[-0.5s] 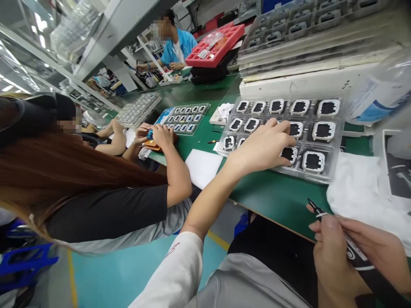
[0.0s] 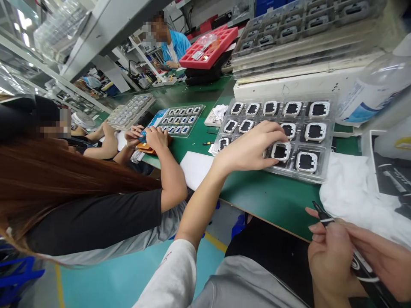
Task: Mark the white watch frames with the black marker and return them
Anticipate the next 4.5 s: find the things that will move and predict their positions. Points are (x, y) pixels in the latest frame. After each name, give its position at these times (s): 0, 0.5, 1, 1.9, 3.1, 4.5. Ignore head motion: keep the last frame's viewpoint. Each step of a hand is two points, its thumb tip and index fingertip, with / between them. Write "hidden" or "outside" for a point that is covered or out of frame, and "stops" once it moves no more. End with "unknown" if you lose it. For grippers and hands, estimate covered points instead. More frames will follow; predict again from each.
black marker: hidden (350, 272) (339, 258) (335, 260) (331, 259) (329, 262)
white watch frame: (281, 152) (276, 194) (285, 200) stops
left hand: (269, 156)/(289, 149) (287, 213)/(278, 184) (283, 210)/(289, 194) (282, 207)/(289, 195) (279, 207)/(287, 195) (280, 209)/(285, 195)

